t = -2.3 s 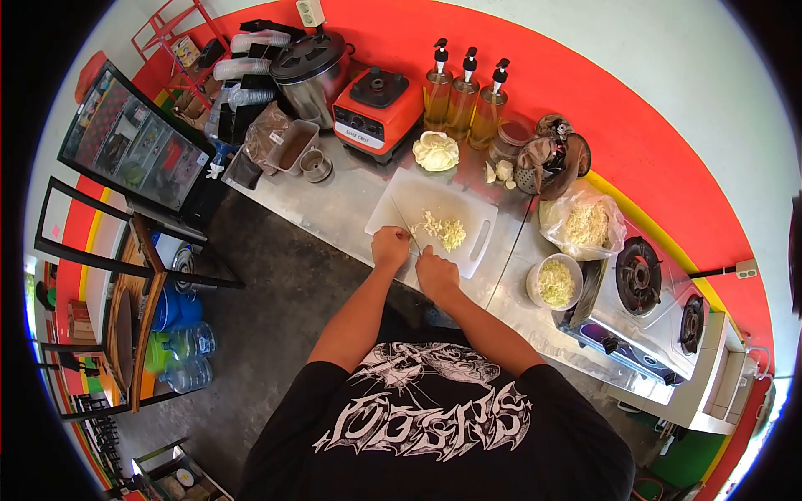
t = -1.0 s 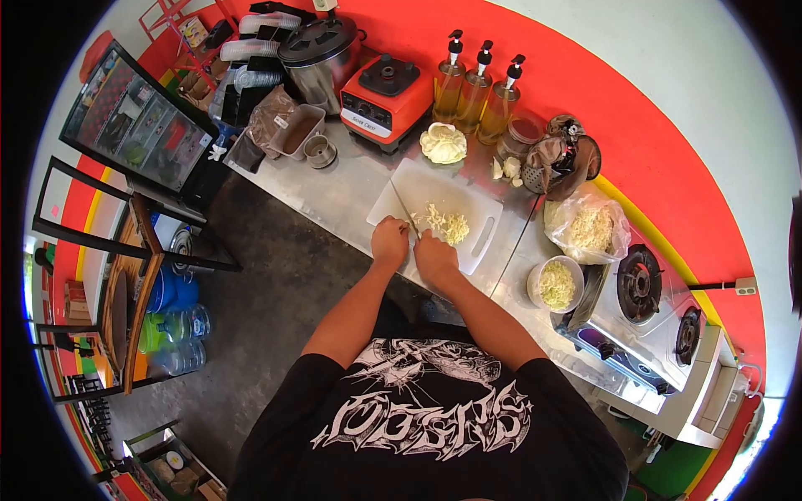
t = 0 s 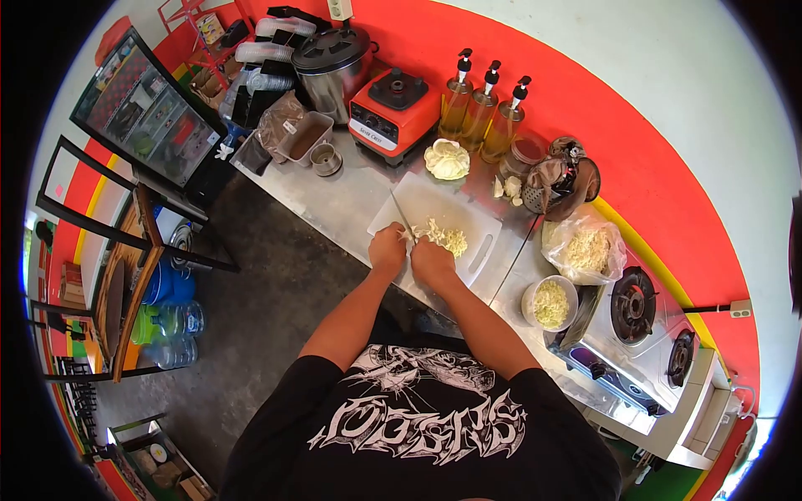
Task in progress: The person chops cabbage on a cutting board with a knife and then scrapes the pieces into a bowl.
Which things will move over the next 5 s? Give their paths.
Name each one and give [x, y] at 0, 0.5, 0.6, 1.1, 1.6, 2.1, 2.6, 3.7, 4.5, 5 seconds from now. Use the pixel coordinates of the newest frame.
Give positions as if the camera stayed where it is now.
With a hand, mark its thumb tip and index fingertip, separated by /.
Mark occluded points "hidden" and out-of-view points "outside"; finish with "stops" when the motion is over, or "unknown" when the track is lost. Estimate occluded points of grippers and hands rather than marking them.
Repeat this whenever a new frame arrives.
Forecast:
small cabbage piece: [402, 234] [402, 230] [402, 233] [403, 232] [402, 231] [402, 230] [401, 230] [398, 233] [392, 220] [403, 207]
left hand: [403, 236]/[403, 235] [402, 233]/[403, 232] [402, 233]/[404, 232] [403, 234]/[404, 235] [403, 233]/[403, 232] [402, 232]/[401, 232] [402, 232]/[402, 231] [401, 235]/[401, 232] [393, 223]/[394, 219] [404, 209]/[403, 206]
right hand: [418, 250]/[426, 248] [419, 249]/[425, 246] [419, 257]/[426, 255] [417, 261]/[425, 259] [411, 259]/[422, 258] [410, 256]/[421, 257] [411, 258]/[421, 258] [429, 263]/[440, 262] [413, 257]/[425, 254] [416, 246]/[427, 248]

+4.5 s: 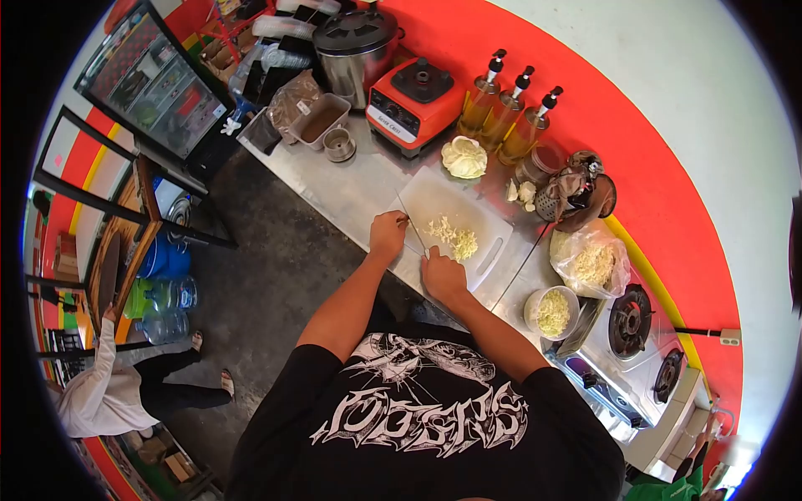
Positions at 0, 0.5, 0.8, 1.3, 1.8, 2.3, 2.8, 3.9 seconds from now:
kitchen knife with black handle: [415, 229] [425, 216] [422, 209] [419, 196] [418, 201] [418, 203] [439, 225] [432, 248]
small cabbage piece: [405, 219] [416, 206] [414, 195] [414, 194] [413, 196] [413, 198] [416, 222] [423, 240]
left hand: [405, 222]/[406, 218] [417, 209]/[417, 205] [414, 196]/[415, 193] [412, 195]/[413, 194] [411, 196]/[413, 197] [410, 198]/[414, 198] [416, 223]/[417, 220] [424, 239]/[426, 237]
right hand: [423, 259]/[435, 257] [427, 249]/[438, 251] [419, 236]/[432, 240] [416, 221]/[429, 227] [413, 229]/[425, 234] [413, 231]/[425, 235] [436, 258]/[447, 262] [434, 274]/[443, 276]

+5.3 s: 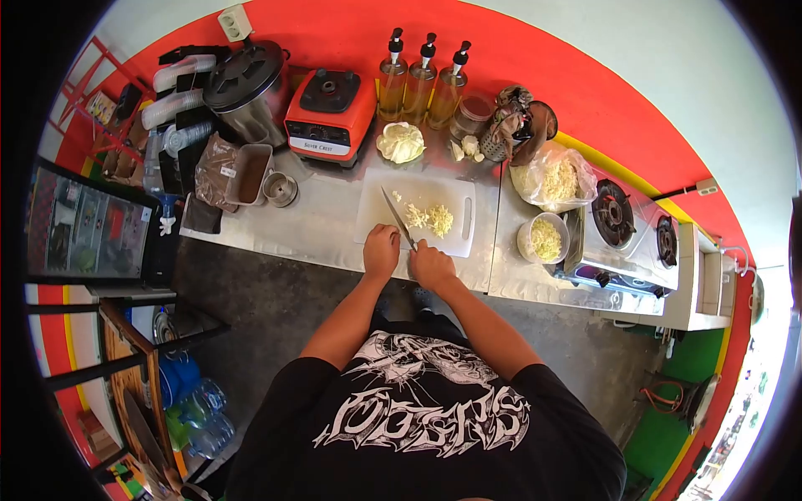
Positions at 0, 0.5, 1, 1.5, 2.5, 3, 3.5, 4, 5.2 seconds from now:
kitchen knife with black handle: [401, 223] [400, 226] [403, 234] [396, 239] [398, 221] [397, 224] [397, 226] [395, 224] [390, 231]
right hand: [412, 253]/[423, 252] [400, 260]/[413, 262] [402, 268]/[414, 271] [396, 272]/[409, 274] [397, 254]/[409, 257] [396, 256]/[409, 259] [396, 256]/[408, 259] [396, 255]/[407, 258] [390, 262]/[402, 265]

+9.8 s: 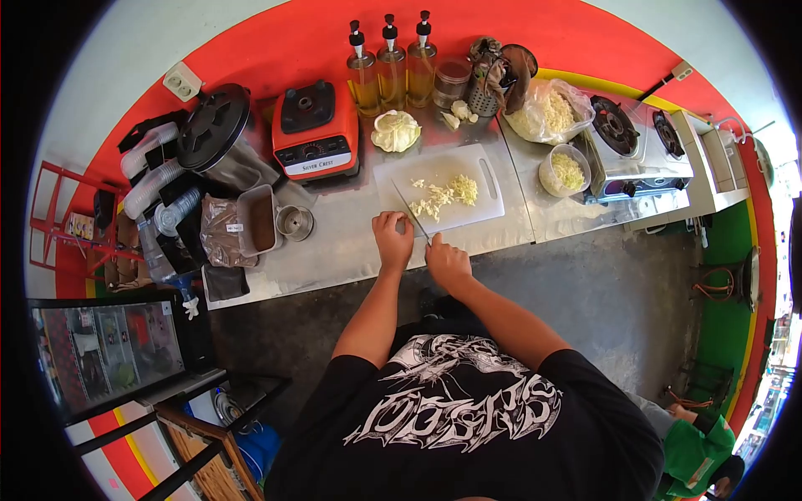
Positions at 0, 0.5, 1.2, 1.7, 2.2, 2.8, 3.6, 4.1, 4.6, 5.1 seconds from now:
kitchen knife with black handle: [414, 217] [413, 216] [409, 210] [409, 207] [415, 218] [458, 200] [480, 156] [477, 158] [452, 169] [433, 194]
torn cabbage leaf: hidden hidden hidden hidden hidden hidden [394, 136] [388, 130] [410, 170] [398, 186]
left hand: [406, 221]/[406, 217] [407, 220]/[407, 217] [407, 225]/[408, 220] [401, 220]/[401, 214] [400, 223]/[393, 211] [414, 209]/[397, 187] [404, 152]/[388, 130] [397, 136]/[380, 121] [413, 182]/[407, 172] [401, 198]/[405, 184]
right hand: [426, 248]/[438, 247] [427, 248]/[438, 247] [424, 237]/[435, 234] [424, 234]/[436, 231] [427, 248]/[439, 247] [471, 228]/[479, 228] [500, 182]/[505, 184] [495, 182]/[501, 186] [469, 200]/[477, 204] [451, 222]/[460, 225]

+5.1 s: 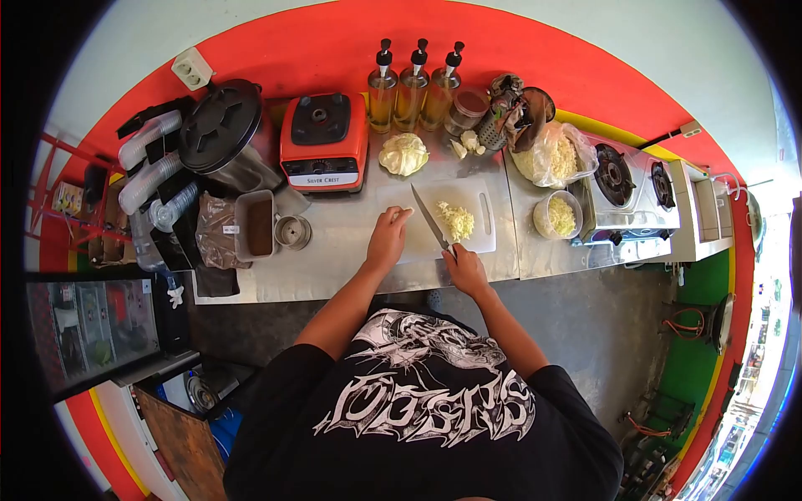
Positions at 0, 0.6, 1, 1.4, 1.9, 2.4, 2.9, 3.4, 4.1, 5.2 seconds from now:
kitchen knife with black handle: [432, 224] [424, 230] [419, 230] [414, 221] [411, 220] [408, 217] [407, 218] [405, 218] [411, 231] [410, 234]
torn cabbage leaf: [401, 214] [405, 230] [406, 226] [404, 231] [401, 232] stops
left hand: [402, 226]/[408, 213] [397, 250]/[407, 229] [398, 254]/[406, 230] [399, 251]/[406, 230] [399, 256]/[405, 232] [399, 260]/[406, 233] [400, 255]/[406, 236] [399, 259]/[406, 236] [398, 262]/[407, 238] [399, 261]/[406, 243]
right hand: [446, 253]/[453, 257] [441, 257]/[449, 253] [435, 254]/[444, 250] [429, 248]/[439, 244] [424, 247]/[434, 244] [420, 241]/[431, 237] [419, 242]/[429, 238] [418, 241]/[429, 236] [425, 258]/[435, 254] [423, 259]/[433, 256]

